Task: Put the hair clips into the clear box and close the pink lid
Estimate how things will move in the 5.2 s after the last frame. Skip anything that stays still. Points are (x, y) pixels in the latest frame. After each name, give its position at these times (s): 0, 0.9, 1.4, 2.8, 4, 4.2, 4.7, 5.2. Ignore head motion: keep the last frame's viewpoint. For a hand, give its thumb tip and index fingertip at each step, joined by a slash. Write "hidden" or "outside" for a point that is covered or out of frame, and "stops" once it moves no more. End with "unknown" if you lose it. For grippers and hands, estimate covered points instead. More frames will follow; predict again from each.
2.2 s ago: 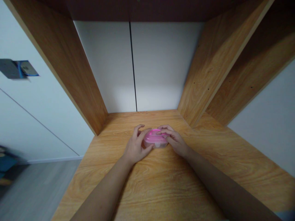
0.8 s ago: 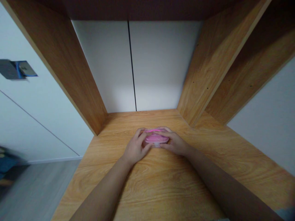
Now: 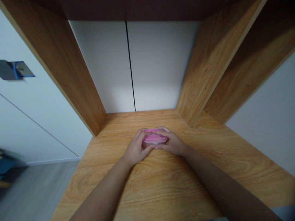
clear oval box with hinged lid and pink handle: (155, 139) (155, 140) (155, 139) (183, 120) (187, 122) stops
pink oval inner lid: (155, 137) (156, 138) (155, 136) (183, 118) (187, 119) stops
left hand: (154, 146)/(152, 134) (152, 145)/(151, 134) (152, 146)/(150, 130) (147, 139)/(146, 129) (194, 166)/(184, 163) (151, 135)/(148, 136) (140, 141)/(139, 139) (140, 142)/(140, 140)
right hand: (155, 149)/(152, 131) (154, 146)/(151, 132) (156, 146)/(155, 126) (178, 124)/(190, 117) (186, 123)/(196, 116) (173, 128)/(175, 118) (159, 142)/(156, 135) (159, 145)/(156, 138)

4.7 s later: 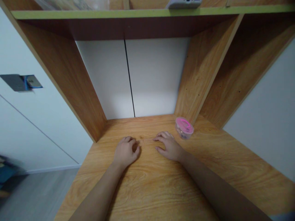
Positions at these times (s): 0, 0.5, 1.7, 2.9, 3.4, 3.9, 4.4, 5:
clear oval box with hinged lid and pink handle: (184, 128) (184, 128) (184, 128) (181, 125) (155, 135) (147, 145) (145, 143) (147, 142)
pink oval inner lid: (184, 125) (184, 125) (184, 125) (180, 122) (155, 132) (147, 143) (145, 141) (147, 140)
left hand: (139, 146)/(138, 145) (139, 148)/(138, 145) (139, 148)/(138, 146) (138, 148)/(138, 146) (142, 148)/(138, 137) (146, 152)/(144, 136) (146, 149)/(141, 137) (149, 149)/(142, 135)
right hand: (157, 148)/(154, 141) (157, 150)/(154, 144) (158, 149)/(155, 144) (180, 128)/(183, 119) (162, 139)/(157, 127) (155, 149)/(147, 141) (155, 143)/(157, 147) (151, 144)/(150, 145)

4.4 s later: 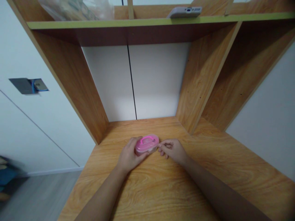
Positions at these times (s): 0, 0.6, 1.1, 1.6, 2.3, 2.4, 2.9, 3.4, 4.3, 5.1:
pink oval inner lid: (147, 144) (149, 143) (148, 141) (148, 141) (152, 146) (152, 145) (151, 145) (151, 145) (152, 144) (173, 132)
small hair elastics: hidden hidden hidden hidden (160, 144) (160, 144) (159, 144) (159, 145) (160, 144) (180, 134)
left hand: (148, 152)/(143, 139) (151, 152)/(144, 138) (152, 151)/(143, 138) (152, 151)/(143, 138) (152, 157)/(139, 133) (151, 156)/(138, 132) (149, 155)/(144, 136) (149, 156)/(145, 137) (150, 156)/(147, 138) (149, 156)/(144, 138)
right hand: (157, 146)/(159, 150) (153, 147)/(153, 148) (154, 145)/(154, 146) (154, 145)/(154, 148) (161, 141)/(160, 134) (162, 141)/(160, 131) (158, 146)/(154, 137) (157, 154)/(155, 138) (161, 140)/(157, 136) (181, 129)/(179, 129)

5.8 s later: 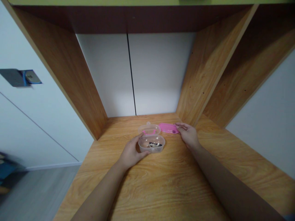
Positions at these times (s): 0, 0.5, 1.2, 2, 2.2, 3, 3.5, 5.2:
clear oval box with hinged lid and pink handle: (152, 144) (152, 143) (152, 144) (151, 142) (150, 140) (152, 140) (153, 139) (141, 133)
pink oval inner lid: (169, 128) (164, 128) (178, 124) stops
black snap hair clips: (159, 145) (159, 145) (158, 144) (158, 144) (156, 143) hidden hidden (152, 144)
ornate gold hair clips: (153, 144) (154, 145) (152, 145) (152, 144) (150, 142) (152, 140) (156, 148) (159, 154)
left hand: (149, 153)/(144, 133) (149, 152)/(144, 133) (149, 152)/(145, 133) (148, 150)/(145, 133) (147, 147)/(143, 130) (146, 147)/(148, 135) (146, 149)/(145, 132) (140, 138)/(134, 131)
right hand: (176, 126)/(175, 124) (173, 130)/(171, 128) (183, 127)/(183, 123) (171, 129)/(169, 123) (163, 137)/(158, 128) (164, 136)/(158, 132) (166, 135)/(163, 139) (169, 132)/(166, 129)

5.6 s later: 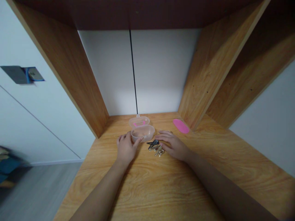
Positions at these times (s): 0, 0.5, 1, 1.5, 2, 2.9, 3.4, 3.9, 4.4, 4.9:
clear oval box with hinged lid and pink handle: (143, 134) (144, 134) (144, 134) (144, 134) (145, 135) (151, 139) (153, 140) (150, 137) stops
black snap hair clips: (153, 144) (154, 148) (154, 149) (155, 152) (156, 151) (158, 134) (155, 140) (155, 139) (153, 137) (153, 137)
left hand: (141, 137)/(134, 133) (142, 139)/(137, 136) (142, 139)/(137, 137) (142, 139)/(137, 136) (142, 140)/(138, 137) (147, 144)/(144, 137) (149, 148)/(146, 138) (147, 144)/(142, 139) (145, 142)/(140, 140) (145, 142)/(140, 140)
right hand: (162, 144)/(155, 140) (160, 151)/(157, 152) (159, 151)/(159, 148) (159, 154)/(159, 149) (159, 151)/(160, 145) (165, 133)/(165, 133) (161, 138)/(162, 138) (161, 146)/(161, 146) (160, 156)/(158, 155) (154, 158)/(152, 157)

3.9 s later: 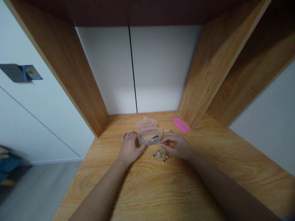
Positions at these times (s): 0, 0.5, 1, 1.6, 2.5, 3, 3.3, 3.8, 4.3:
straight metal hair clip: (156, 153) (156, 153) (154, 153) (156, 151) (155, 141) (150, 139) (146, 137) stops
right hand: (161, 145)/(161, 145) (160, 155)/(158, 154) (154, 156)/(152, 156) (155, 152)/(152, 152) (159, 139)/(156, 137) (164, 145)/(162, 145) (164, 152)/(164, 151) (165, 164)/(163, 159) (160, 156)/(159, 158)

